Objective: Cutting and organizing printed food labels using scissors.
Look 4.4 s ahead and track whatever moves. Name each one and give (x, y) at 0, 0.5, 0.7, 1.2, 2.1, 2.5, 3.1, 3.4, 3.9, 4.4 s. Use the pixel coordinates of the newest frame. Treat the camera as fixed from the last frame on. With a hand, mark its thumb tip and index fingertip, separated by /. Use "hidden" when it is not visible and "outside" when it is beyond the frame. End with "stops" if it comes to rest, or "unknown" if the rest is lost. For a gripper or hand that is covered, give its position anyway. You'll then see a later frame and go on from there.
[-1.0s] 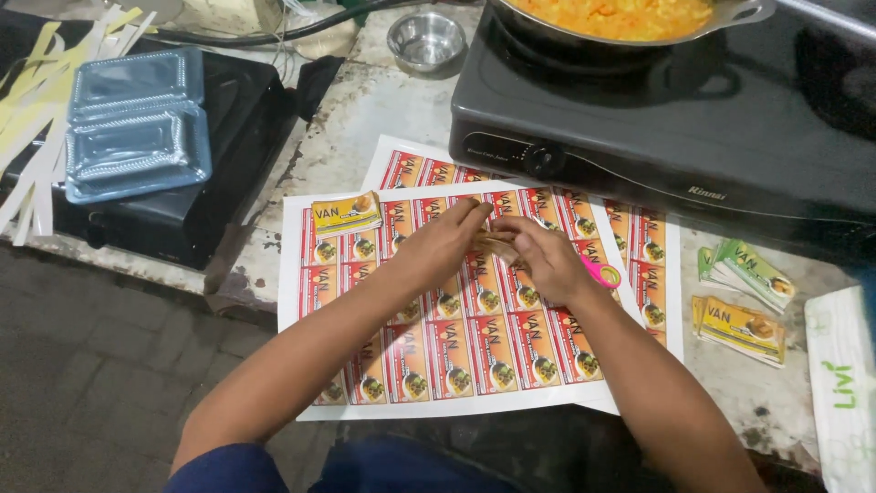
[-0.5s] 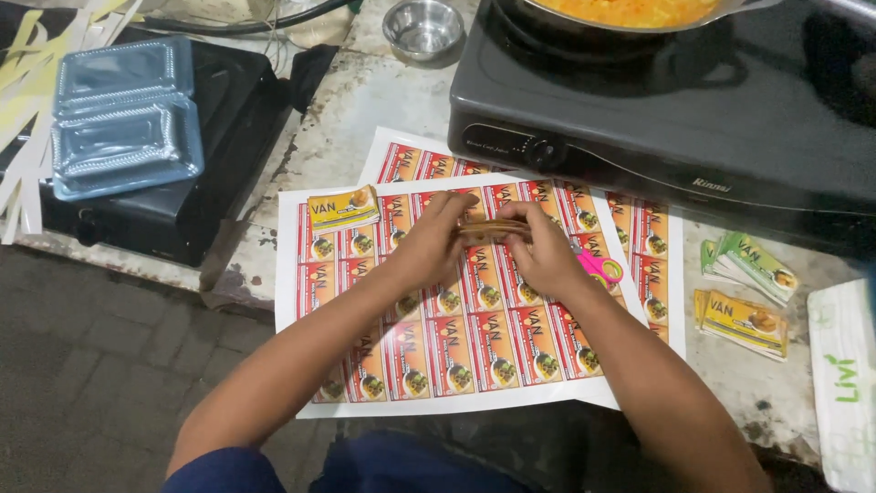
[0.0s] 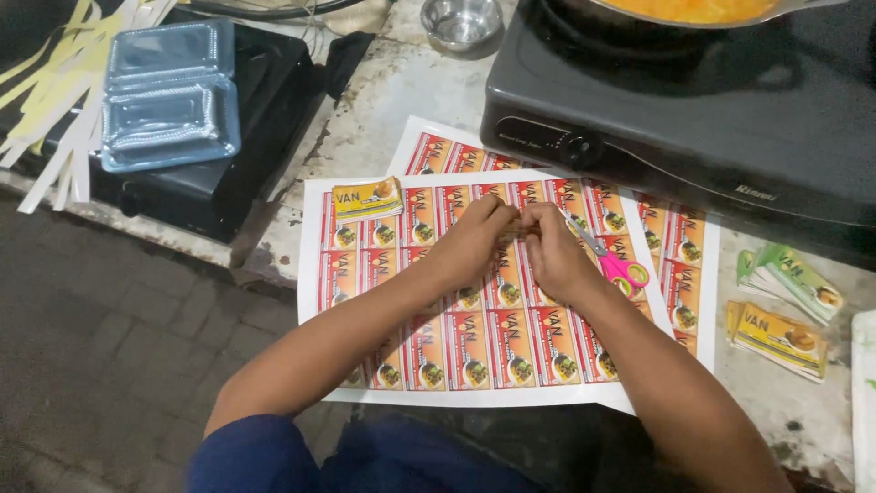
stack of yellow cut labels: (519, 226) (372, 189) (376, 196) (370, 200) (370, 168) (499, 229) (520, 226) (521, 232) (511, 237) (525, 242)
left hand: (495, 246)/(517, 219) (353, 206)/(369, 172) (353, 217)/(370, 189) (360, 233)/(368, 182) (361, 203)/(361, 167) (469, 231)/(485, 212) (504, 238)/(509, 210) (501, 234)/(514, 226) (488, 261)/(503, 240) (492, 251)/(507, 237)
right hand: (533, 237)/(525, 223) (511, 259)/(518, 220) (512, 260)/(513, 220) (510, 266)/(507, 229) (511, 269)/(505, 234) (518, 248)/(539, 197) (535, 243)/(524, 217) (538, 242)/(528, 229) (526, 250)/(513, 233) (565, 248)/(544, 226)

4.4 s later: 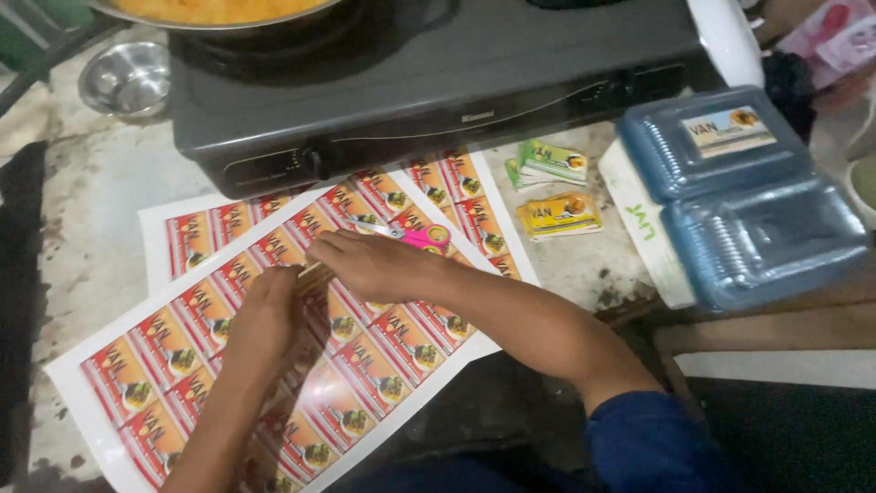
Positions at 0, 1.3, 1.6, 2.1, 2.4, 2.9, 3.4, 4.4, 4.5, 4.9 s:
stack of yellow cut labels: (313, 277) (568, 208) (576, 210) (595, 218) (588, 220) (574, 216) (583, 221) (585, 207) stops
stack of yellow cut labels: (560, 215) (560, 215) (573, 224) (591, 225) hidden hidden hidden hidden hidden hidden
left hand: (297, 299)/(303, 277) (550, 242)/(542, 209) (548, 233)/(540, 205) (561, 223)/(573, 213) (553, 233)/(561, 221) (554, 240)/(557, 207) (550, 252)/(560, 212) (551, 235)/(573, 198) (555, 229)/(580, 194) (556, 222)/(573, 190)
right hand: (343, 266)/(310, 259) (586, 225)/(589, 187) (584, 232)/(602, 182) (606, 227)/(618, 199) (601, 231)/(603, 203) (587, 226)/(588, 190) (585, 231)/(597, 198) (601, 215)/(598, 189) (606, 211)/(600, 188) (596, 219)/(594, 185)

